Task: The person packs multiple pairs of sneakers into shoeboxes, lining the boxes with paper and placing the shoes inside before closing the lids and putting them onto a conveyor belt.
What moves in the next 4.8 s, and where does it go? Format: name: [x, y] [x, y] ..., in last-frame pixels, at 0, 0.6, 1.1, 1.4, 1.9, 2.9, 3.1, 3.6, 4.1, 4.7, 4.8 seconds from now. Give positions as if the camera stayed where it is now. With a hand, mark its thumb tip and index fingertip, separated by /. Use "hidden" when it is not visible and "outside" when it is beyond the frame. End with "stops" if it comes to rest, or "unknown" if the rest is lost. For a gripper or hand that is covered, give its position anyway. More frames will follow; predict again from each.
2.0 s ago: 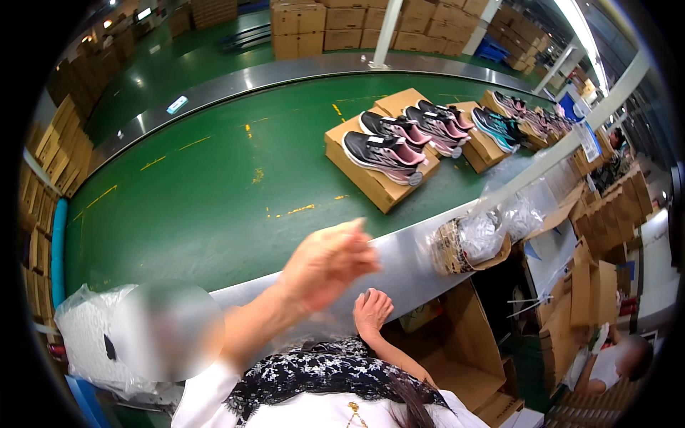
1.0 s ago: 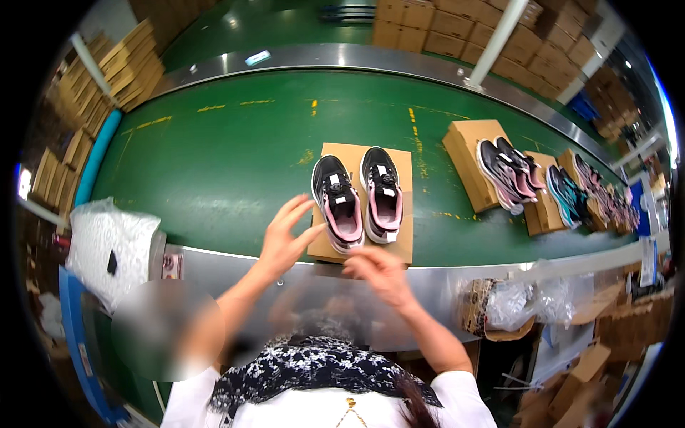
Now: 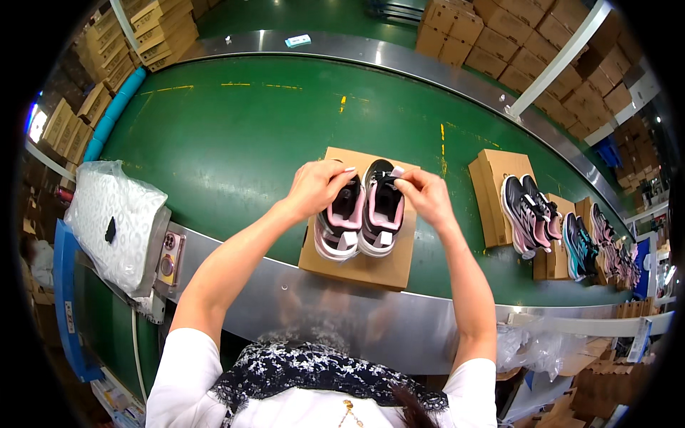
brown cardboard shoebox: [361, 221] [361, 221] [363, 216] [369, 207] [372, 193] [396, 193] [397, 189] [394, 210] [383, 226] [352, 200] [341, 195]
black and pink left sneaker: [339, 214] [255, 304] [259, 312] stops
black and pink right sneaker: [381, 209] [319, 329] [330, 333] stops
left hand: [348, 174]/[344, 173] [255, 302]/[250, 294] [306, 200]/[308, 215] [308, 184]/[313, 184] [315, 202]/[306, 176] [344, 193]/[338, 159] [347, 188]/[340, 156] [339, 224]/[340, 177] [296, 287]/[307, 268] [253, 255]/[253, 247] [246, 255]/[246, 247]
right hand: [399, 182]/[401, 182] [343, 347]/[338, 337] [417, 253]/[432, 222] [428, 219]/[446, 188] [403, 185]/[429, 170] [416, 199]/[420, 166] [415, 206]/[427, 146] [419, 189]/[442, 179] [474, 239]/[463, 239] [547, 335]/[547, 329] [527, 318]/[525, 315]

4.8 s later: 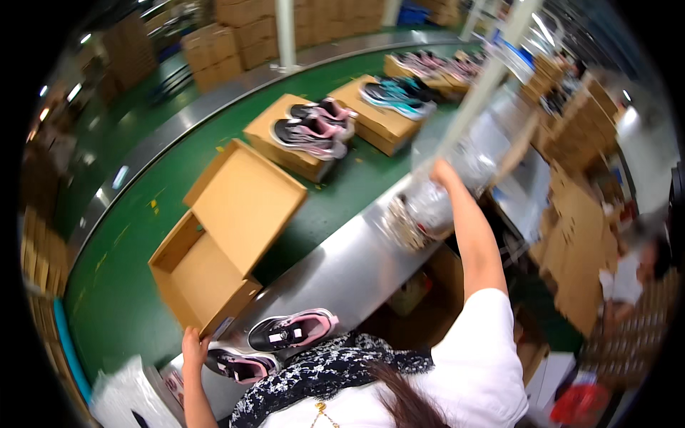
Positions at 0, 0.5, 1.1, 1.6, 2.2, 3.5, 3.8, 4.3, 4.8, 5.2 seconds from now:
brown cardboard shoebox: [219, 244] [223, 249] [229, 248] [215, 249] [215, 249] [215, 249] [212, 257] [199, 262] [202, 261] [197, 304]
patterned white tissue paper sheet: hidden hidden hidden hidden hidden hidden hidden [126, 410] [119, 411] [88, 330]
small black cloth: [140, 419] [140, 419] [140, 419] [140, 419] [140, 419] [140, 419] [132, 397] [201, 401] stops
bunch of small white desiccant packets: hidden hidden hidden [359, 254] [361, 266] hidden hidden hidden hidden [349, 287]
single white desiccant packet: hidden hidden hidden hidden hidden [190, 284] [169, 314] [169, 314] [169, 314] hidden
left hand: [208, 335]/[203, 330] [219, 334]/[212, 332] [213, 331]/[211, 328] [197, 344]/[187, 332] [205, 371]/[194, 361] [146, 409]/[141, 410] [135, 399]/[134, 399] [136, 392]/[135, 394] [99, 416]/[102, 418] [90, 312]/[96, 313]
right hand: [429, 175]/[427, 175] [431, 179]/[431, 174] [459, 177]/[459, 164] [388, 243]/[389, 226] [365, 281]/[381, 248] [213, 270]/[199, 253] [207, 325]/[202, 318] [197, 328]/[193, 322] [191, 335]/[186, 327] [134, 344]/[120, 294]

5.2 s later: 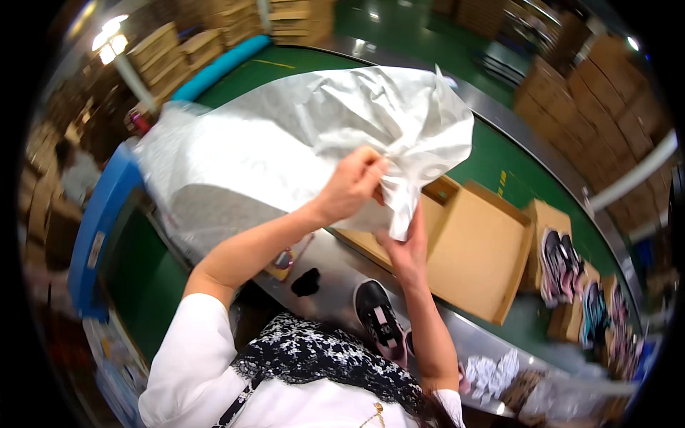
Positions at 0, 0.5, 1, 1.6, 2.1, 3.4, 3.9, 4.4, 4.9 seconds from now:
brown cardboard shoebox: [449, 241] [449, 241] [449, 241] [449, 241] [449, 241] [449, 241] [418, 204] [402, 191] [205, 181]
black and pink left sneaker: [380, 319] [380, 319] [384, 320] [432, 224] hidden hidden hidden hidden hidden
black and pink right sneaker: [436, 350] [436, 350] [436, 350] [436, 350] [443, 357] [414, 205] hidden hidden hidden
patterned white tissue paper sheet: [332, 144] [454, 219] [485, 250] [465, 233] [456, 240] [451, 233] hidden hidden hidden
left hand: [386, 164]/[384, 169] [366, 210]/[358, 185] [369, 204]/[367, 206] [359, 169]/[356, 168] [417, 245]/[424, 217] [417, 206]/[415, 218] [356, 192]/[365, 207] [361, 175]/[378, 190] [164, 224]/[186, 209]
right hand: [376, 231]/[415, 189] [540, 329]/[542, 325] [374, 364]/[384, 355] [427, 235]/[433, 237] [457, 351]/[474, 348] [406, 307]/[412, 296] [419, 284]/[422, 254] [460, 247]/[467, 201] [407, 250]/[413, 228]

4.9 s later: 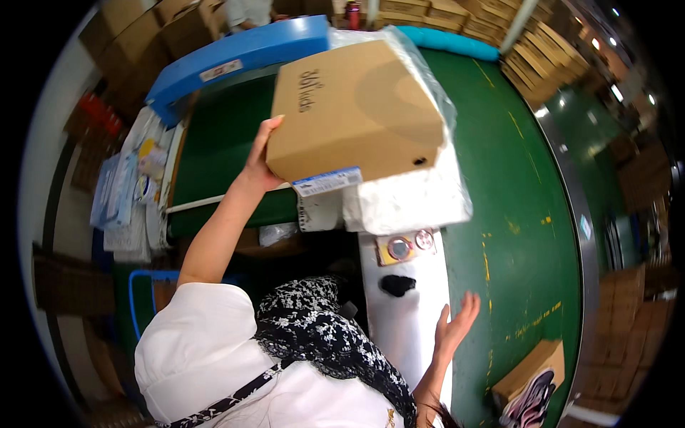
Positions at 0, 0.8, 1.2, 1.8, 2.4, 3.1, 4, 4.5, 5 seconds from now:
brown cardboard shoebox: [353, 116] [218, 145] [218, 145] [218, 145] hidden hidden hidden hidden hidden
brown cardboard shoebox: [530, 377] [530, 377] [530, 377] [530, 377] [530, 377] [530, 377] [530, 377] [530, 377] outside
black and pink left sneaker: [530, 401] [530, 401] [530, 401] [530, 401] [530, 401] [530, 401] outside [408, 393] [395, 393]
black and pink right sneaker: [544, 400] [544, 400] [544, 400] [544, 400] [544, 400] [544, 400] [512, 422] [445, 380] [430, 396]
small black cloth: [397, 285] [397, 285] [397, 285] [397, 285] [422, 399] outside outside stops
left hand: [281, 115]/[311, 120] [340, 180]/[341, 165] [348, 185]/[349, 171] [337, 176]/[337, 163] [334, 143]/[345, 134] [427, 309]/[436, 302] [534, 413]/[535, 404] [458, 400]/[465, 387] [464, 411]/[493, 393]
right hand: [449, 307]/[468, 294] [416, 373]/[433, 371] [410, 403]/[427, 405] [391, 367]/[419, 363] [398, 388]/[407, 390] outside outside [403, 425]/[420, 420] [496, 413]/[520, 415]

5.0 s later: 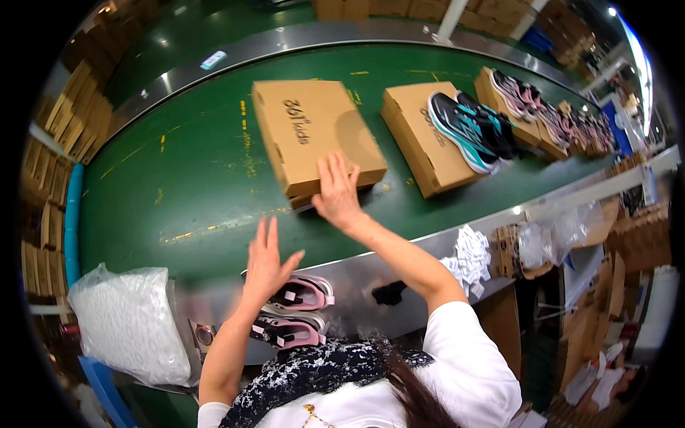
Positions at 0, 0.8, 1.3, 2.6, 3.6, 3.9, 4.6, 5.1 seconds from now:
brown cardboard shoebox: [318, 139] [255, 245] [202, 220] stops
black and pink left sneaker: [287, 328] [287, 328] [287, 328] [287, 328] [249, 198] hidden hidden hidden
black and pink right sneaker: [296, 292] [296, 292] [296, 292] [296, 292] [296, 292] [296, 292] [283, 293] [204, 221]
patterned white tissue paper sheet: hidden hidden [125, 325] [268, 199] [219, 212] [234, 200] [226, 205] [226, 205]
left hand: [298, 256]/[277, 225] [224, 282]/[217, 270] [159, 325]/[144, 327] [198, 240]/[172, 218] [149, 237]/[152, 227] [219, 212]/[223, 200] [280, 313]/[263, 280] [206, 254]/[193, 230]
right hand: [325, 191]/[325, 157] [422, 215]/[424, 213] [387, 183]/[385, 172] [497, 165]/[518, 166] [250, 221]/[262, 215] [285, 212]/[284, 190] [328, 292]/[327, 277] [315, 289]/[311, 272]

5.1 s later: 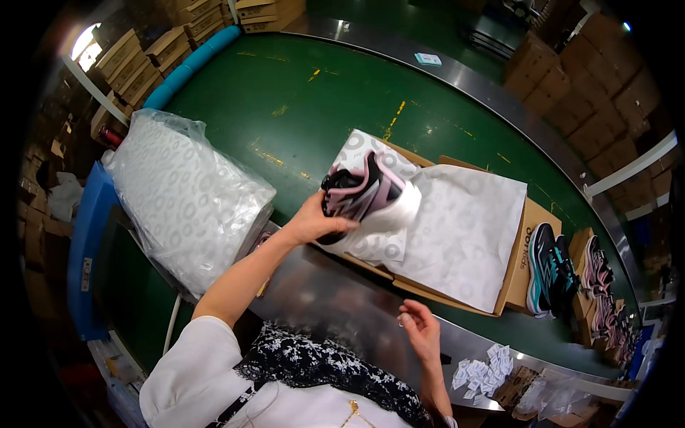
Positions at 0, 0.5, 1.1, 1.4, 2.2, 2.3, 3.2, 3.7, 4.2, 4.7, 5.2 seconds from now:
brown cardboard shoebox: [417, 230] [417, 230] [391, 206] [380, 208] [145, 295] [147, 306] hidden hidden hidden hidden hidden
black and pink right sneaker: [366, 198] [387, 208] hidden hidden hidden hidden hidden hidden hidden hidden hidden
brown cardboard shoebox: [532, 255] [532, 255] [532, 255] [532, 255] [512, 244] [498, 250] [417, 221] [417, 221] [417, 221] [409, 211] [423, 217]
black and teal left sneaker: [542, 270] [542, 270] [542, 270] [542, 270] [542, 270] [542, 270] [435, 240] [406, 231] [412, 219] [406, 226] [434, 237]
black and teal right sneaker: [564, 273] [564, 273] [564, 273] [564, 273] [564, 273] [564, 273] [497, 249] [447, 244] [454, 229] [456, 233] [482, 238]
left hand: [354, 228]/[349, 196] [385, 198]/[381, 209] [344, 211]/[340, 214] [329, 183]/[345, 195] [138, 278]/[158, 277] [162, 251]/[178, 247] [420, 228]/[434, 199] [403, 231]/[415, 216] [430, 171]/[426, 163] [361, 225]/[352, 216] [387, 246]/[381, 241]
right hand: [403, 317]/[406, 302] [406, 316]/[410, 307] [408, 278]/[404, 247] [447, 248]/[463, 210] [498, 270]/[491, 272] [472, 274]/[464, 278] [480, 268]/[494, 275] [456, 249]/[466, 242] [482, 187]/[486, 190] [432, 247]/[459, 215] [452, 260]/[486, 229]

